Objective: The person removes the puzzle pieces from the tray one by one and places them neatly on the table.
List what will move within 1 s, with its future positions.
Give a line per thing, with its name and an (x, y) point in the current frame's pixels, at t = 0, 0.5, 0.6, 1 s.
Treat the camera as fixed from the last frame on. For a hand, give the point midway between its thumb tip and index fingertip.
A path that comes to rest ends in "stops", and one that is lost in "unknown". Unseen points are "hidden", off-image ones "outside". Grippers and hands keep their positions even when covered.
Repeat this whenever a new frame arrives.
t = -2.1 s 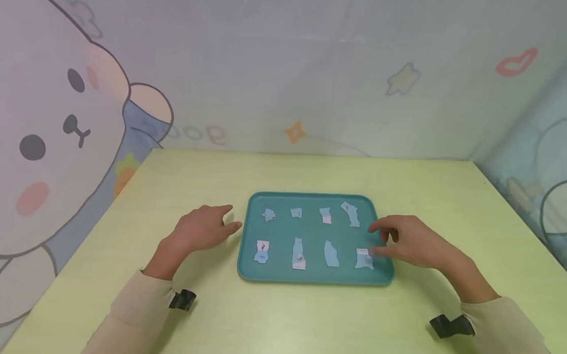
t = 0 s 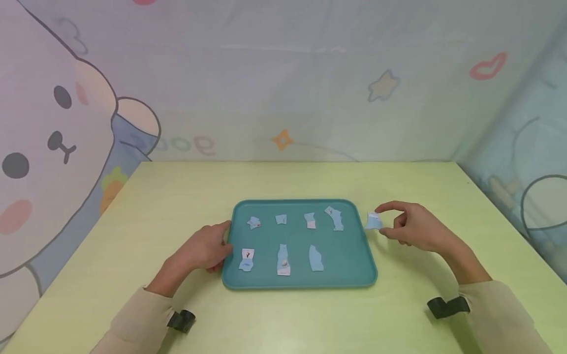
right hand: (370, 221) (372, 212) (372, 211) (369, 209)

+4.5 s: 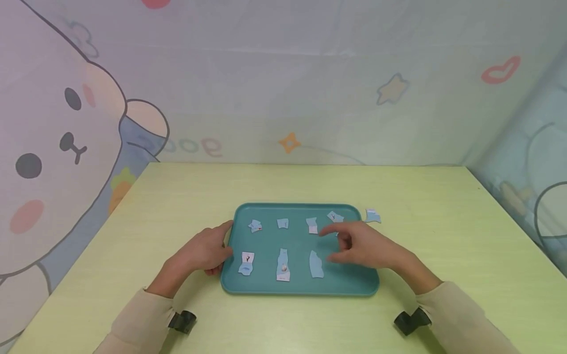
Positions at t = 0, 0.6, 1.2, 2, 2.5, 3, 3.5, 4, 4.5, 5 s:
tapered plain blue puzzle piece: (316, 265) (316, 265) (316, 265) (316, 265) (316, 264) (318, 257) (322, 251) (327, 247) (334, 240) (343, 233)
right hand: (320, 244) (315, 255) (315, 259) (314, 260) (313, 259) (315, 252) (319, 246) (322, 242) (330, 236) (339, 230)

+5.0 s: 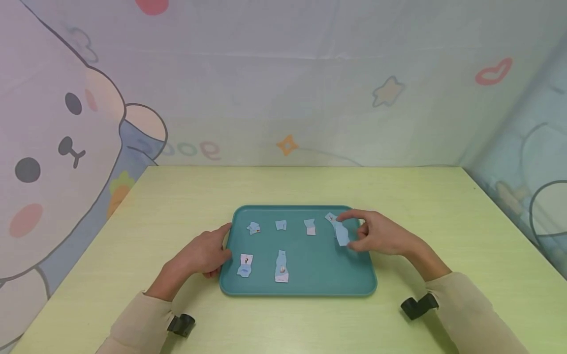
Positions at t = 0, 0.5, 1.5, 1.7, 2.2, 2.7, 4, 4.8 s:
tapered plain blue puzzle piece: (341, 234) (352, 228) (366, 222) (369, 222) (373, 220) (380, 219) (390, 216) (386, 216)
right hand: (337, 231) (347, 226) (361, 219) (363, 219) (368, 218) (374, 216) (384, 213) (374, 213)

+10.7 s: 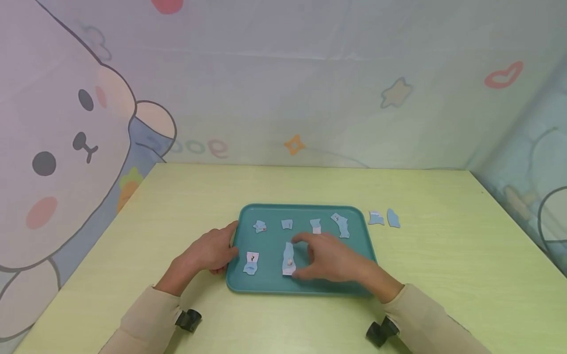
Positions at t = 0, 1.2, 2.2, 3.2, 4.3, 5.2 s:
long blue and white patterned puzzle piece: (289, 260) (303, 244) (315, 235) (332, 228) (344, 218) (360, 211)
right hand: (290, 254) (304, 241) (314, 232) (330, 225) (343, 217) (357, 211)

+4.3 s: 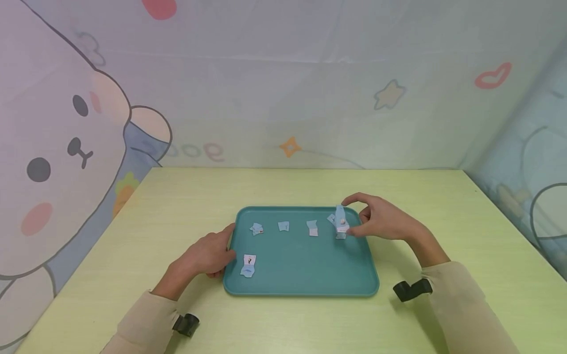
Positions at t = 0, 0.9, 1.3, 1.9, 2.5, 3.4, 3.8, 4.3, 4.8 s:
long blue and white patterned puzzle piece: (341, 219) (356, 212) (364, 209) (381, 205) (393, 204) (406, 205) (409, 209) (411, 216) (411, 216)
right hand: (340, 218) (353, 211) (360, 209) (377, 205) (388, 204) (400, 204) (402, 208) (405, 213) (403, 214)

